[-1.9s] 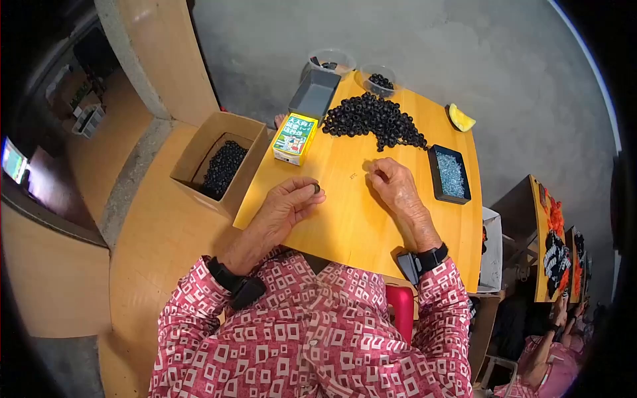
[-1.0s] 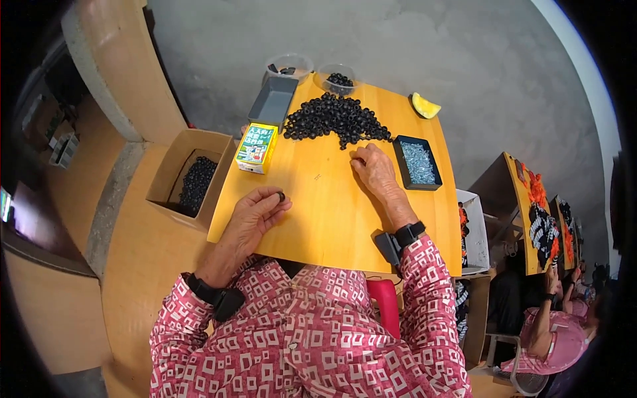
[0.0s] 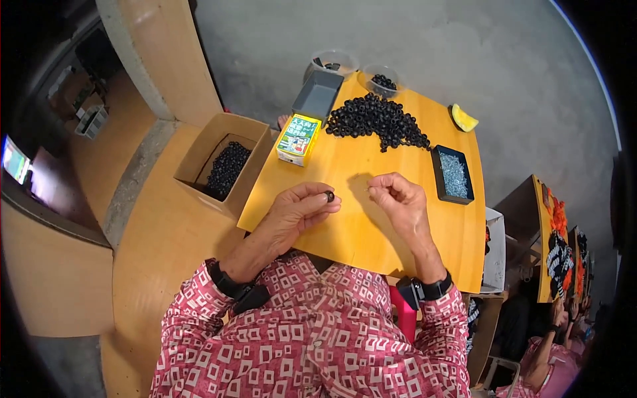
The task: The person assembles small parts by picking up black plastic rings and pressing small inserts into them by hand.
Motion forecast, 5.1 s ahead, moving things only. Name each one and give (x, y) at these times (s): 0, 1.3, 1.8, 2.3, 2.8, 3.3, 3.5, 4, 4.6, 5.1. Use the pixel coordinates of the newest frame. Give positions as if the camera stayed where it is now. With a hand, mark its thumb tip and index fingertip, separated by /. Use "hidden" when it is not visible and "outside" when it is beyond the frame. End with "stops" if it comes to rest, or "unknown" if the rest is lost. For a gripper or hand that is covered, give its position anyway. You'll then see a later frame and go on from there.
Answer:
black round plastic cap: (329, 196) (337, 209) (332, 209) (330, 207) (327, 204) (328, 204) (328, 205) (331, 203) (335, 203) (343, 205)
small black plastic insert: hidden hidden hidden hidden hidden hidden (407, 156) (393, 193) (376, 198) (351, 209)
tiny metal spring: (370, 186) (340, 212) (335, 210) (331, 208) hidden hidden hidden hidden hidden hidden
left hand: (323, 195)/(329, 189) (331, 209)/(336, 201) (327, 208)/(333, 205) (323, 204)/(329, 201) (322, 201)/(328, 197) unknown
right hand: (372, 192)/(370, 188) (348, 223)/(348, 212) (339, 221)/(344, 216) (370, 214)/(373, 208) (409, 141)/(409, 137) (405, 146)/(408, 145) (407, 156)/(409, 153) (397, 196)/(393, 186) (380, 202)/(378, 193) (349, 217)/(355, 207)

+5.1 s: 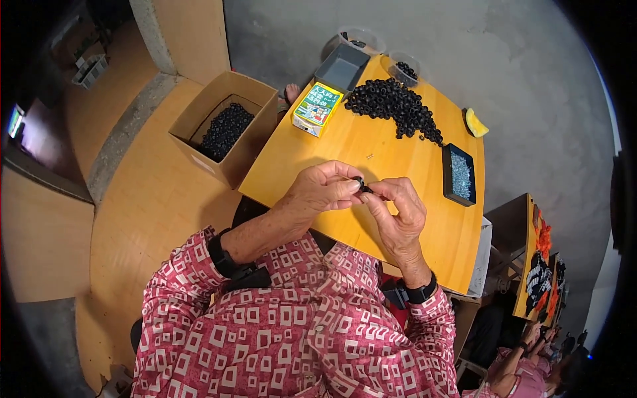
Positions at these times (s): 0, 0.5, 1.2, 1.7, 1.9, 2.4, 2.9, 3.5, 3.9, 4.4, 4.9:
black round plastic cap: (358, 183) (360, 185) (361, 189) (362, 194) (365, 193) (369, 201) (369, 202) (366, 202) (369, 204) (366, 201) (369, 207)
small black plastic insert: (367, 189) (368, 194) (369, 200) (371, 205) (376, 204) (382, 202) (377, 203) (372, 202) (374, 203) (370, 199) (377, 201)
left hand: (356, 183)/(358, 179) (359, 190)/(361, 181) (360, 196)/(362, 185) (360, 204)/(365, 190) (364, 201)/(367, 190) (366, 199)/(371, 199) (365, 200)/(370, 198) (365, 206)/(370, 201) (365, 206)/(372, 201) (363, 204)/(369, 200) (365, 200)/(374, 203)
right hand: (364, 196)/(373, 188) (362, 201)/(374, 191) (366, 207)/(374, 195) (371, 212)/(378, 202) (376, 212)/(383, 203) (382, 209)/(389, 199) (380, 212)/(386, 200) (374, 212)/(377, 196) (367, 216)/(374, 195) (363, 212)/(372, 191) (369, 211)/(381, 192)

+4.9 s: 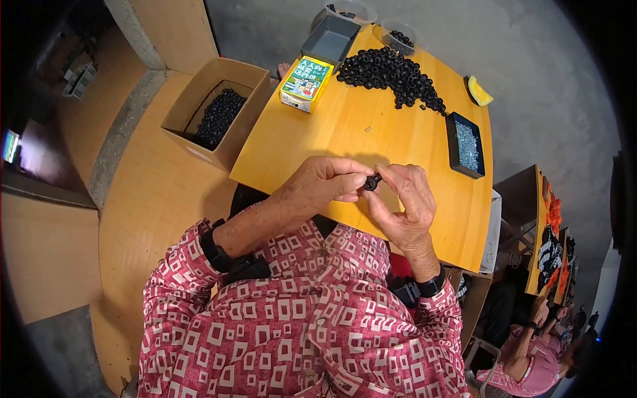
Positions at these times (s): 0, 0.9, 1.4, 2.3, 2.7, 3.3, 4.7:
black round plastic cap: (369, 184) (370, 189) (369, 190) (367, 186) (364, 188) (367, 186) (344, 184)
left hand: (364, 177)/(374, 179) (364, 192)/(370, 184) (366, 183)/(370, 182) (365, 182)/(367, 181) (360, 186)/(363, 187) (361, 181)/(365, 183) (353, 133)/(375, 150)
right hand: (370, 189)/(381, 167) (375, 194)/(379, 183) (366, 196)/(378, 178) (361, 195)/(377, 171) (358, 192)/(372, 188) (359, 190)/(374, 185) (335, 185)/(343, 175)

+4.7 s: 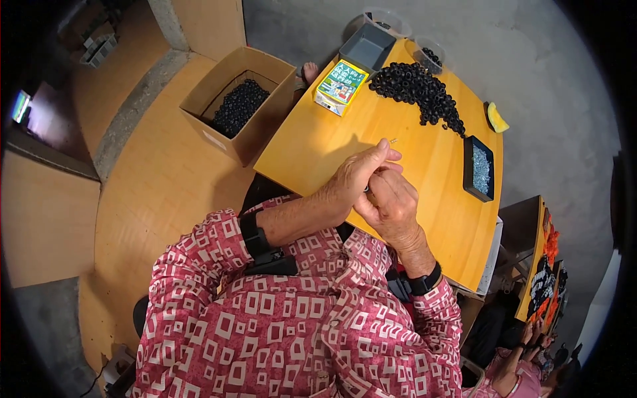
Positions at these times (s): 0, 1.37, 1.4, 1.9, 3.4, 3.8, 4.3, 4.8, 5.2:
black round plastic cap: (366, 189) (405, 173) (405, 173) (402, 174) hidden hidden hidden hidden hidden
left hand: (382, 142)/(398, 161) (374, 167)/(376, 163) (372, 167)/(374, 163) (370, 165)/(374, 160) (351, 126)/(357, 119) (338, 149)/(342, 145) (340, 150)/(341, 146) (338, 154)/(340, 149) (342, 156)/(345, 152)
right hand: (356, 189)/(366, 180) (396, 174)/(411, 179) (396, 173)/(411, 179) (395, 176)/(411, 174) (424, 194)/(430, 188) (425, 212)/(437, 196) (423, 209)/(433, 197) (426, 209)/(431, 199) (451, 131)/(451, 126)

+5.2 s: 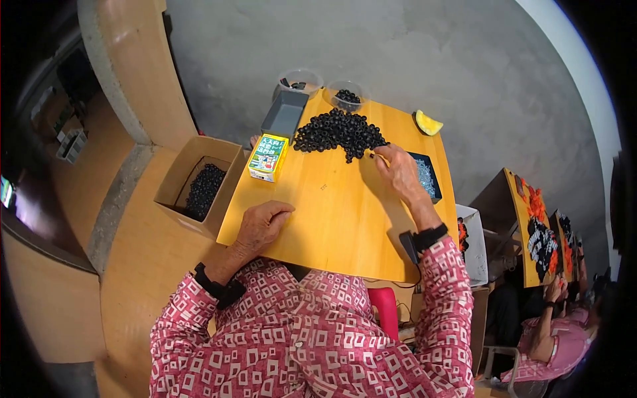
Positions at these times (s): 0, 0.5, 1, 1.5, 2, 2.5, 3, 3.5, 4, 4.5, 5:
black round plastic cap: hidden (364, 163) (324, 197) (309, 217) (313, 221) (312, 216) (305, 218) (300, 213) (304, 211) (304, 216) (301, 218)
small black plastic insert: hidden hidden (356, 171) (356, 171) (356, 171) (356, 171) (357, 172) (358, 172) (310, 213) (306, 219) (306, 221)
left hand: (286, 214)/(288, 210) (287, 213)/(290, 210) (298, 211)/(303, 210) (301, 215)/(309, 215) (302, 216)/(310, 220) (303, 217)/(307, 211) (300, 221)/(304, 215) (293, 213)/(299, 210) (300, 215)/(305, 208) (303, 219)/(307, 212) (300, 222)/(304, 216)
right hand: (378, 157)/(377, 151) (364, 165)/(364, 160) (331, 200)/(329, 191) (314, 225)/(314, 213) (317, 228)/(315, 215) (315, 224)/(316, 213) (351, 181)/(354, 171) (358, 174)/(360, 168) (321, 222)/(321, 214) (313, 224)/(313, 215) (312, 227)/(313, 218)

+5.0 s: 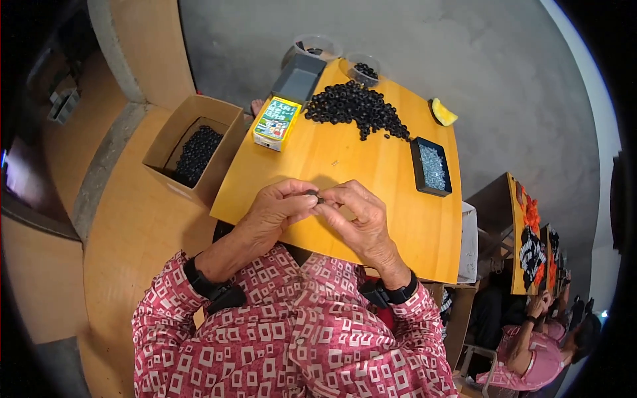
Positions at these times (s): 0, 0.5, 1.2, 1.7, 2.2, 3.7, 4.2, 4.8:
black round plastic cap: (312, 194) (321, 195) (325, 203) (315, 201) (314, 199) (328, 205) (320, 204) (318, 193)
small black plastic insert: (320, 200) (334, 197) (331, 206) (361, 178) hidden (367, 177) (367, 177) (324, 205)
tiny metal spring: (334, 162) (334, 162) (334, 162) (334, 162) hidden (332, 207) (323, 205) hidden
left hand: (310, 199)/(315, 192) (316, 194)/(325, 192) (322, 206)/(328, 201) (313, 205)/(319, 199) (311, 202)/(316, 197) (323, 213)/(330, 203) (318, 210)/(323, 203) (315, 199)/(318, 189)
right hand: (324, 206)/(327, 197) (339, 203)/(342, 195) (336, 212)/(338, 200) (364, 182)/(366, 175) (344, 161)/(341, 155) (338, 216)/(339, 204) (386, 179)/(385, 168) (329, 212)/(334, 204)

